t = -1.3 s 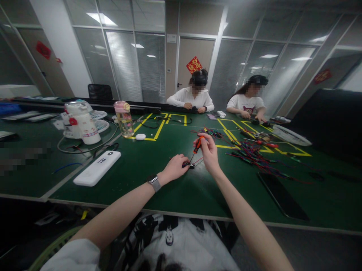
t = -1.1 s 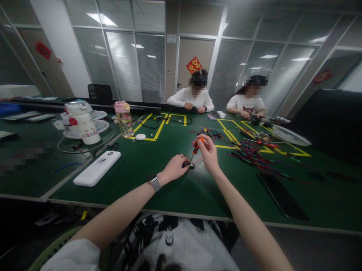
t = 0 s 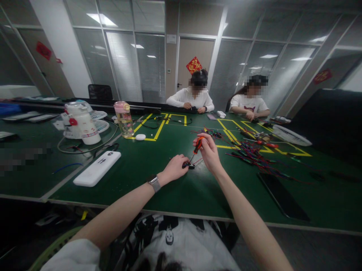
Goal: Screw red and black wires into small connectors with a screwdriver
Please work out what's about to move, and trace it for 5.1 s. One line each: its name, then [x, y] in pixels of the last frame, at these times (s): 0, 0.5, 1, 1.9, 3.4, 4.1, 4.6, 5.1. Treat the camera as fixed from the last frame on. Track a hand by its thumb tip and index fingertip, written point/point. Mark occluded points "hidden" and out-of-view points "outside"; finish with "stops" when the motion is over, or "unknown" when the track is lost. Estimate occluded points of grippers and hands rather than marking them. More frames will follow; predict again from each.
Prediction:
orange and black screwdriver: [196, 150] [197, 149] [200, 148] [204, 150] [204, 151] [209, 146] [215, 150] [222, 151]
left hand: [187, 166]/[190, 165] [186, 166]/[189, 164] [186, 166]/[190, 165] [189, 164]/[190, 165] [188, 158]/[189, 161] [192, 169]/[193, 159] [190, 164]/[192, 164] [189, 162]/[192, 163]
right hand: [202, 139]/[198, 136] [199, 141]/[200, 132] [204, 138]/[206, 130] [207, 141]/[210, 139] [208, 144]/[211, 145] [216, 144]/[218, 146] [218, 145]/[221, 147] [224, 146]/[227, 148]

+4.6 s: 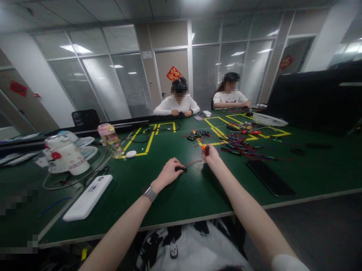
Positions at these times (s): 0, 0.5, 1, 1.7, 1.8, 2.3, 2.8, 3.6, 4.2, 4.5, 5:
orange and black screwdriver: [205, 150] [211, 149] [222, 166] [231, 180] [231, 180] [230, 182] [230, 184] [230, 184] [231, 184] [231, 183] [211, 159]
small connector with red and black wires: [184, 167] [186, 168] [187, 156] [193, 138] [193, 137] [195, 136] hidden hidden hidden hidden hidden
small connector with red and black wires: hidden hidden hidden hidden hidden hidden hidden [227, 148] [217, 150] [204, 159] [188, 173]
left hand: [183, 170]/[186, 169] [182, 168]/[186, 168] [182, 157]/[185, 158] [189, 142]/[190, 144] [189, 141]/[190, 143] [191, 139]/[192, 141] [199, 139]/[203, 136] [220, 148]/[224, 149] [213, 151]/[214, 150] [202, 161]/[203, 158] [186, 176]/[187, 172]
right hand: [206, 144]/[208, 146] [212, 145]/[214, 146] [218, 156]/[222, 158] [220, 166]/[225, 169] [220, 165]/[226, 169] [220, 164]/[224, 169] [220, 164]/[225, 171] [219, 164]/[226, 172] [220, 165]/[226, 171] [222, 166]/[227, 171] [212, 154]/[213, 154]

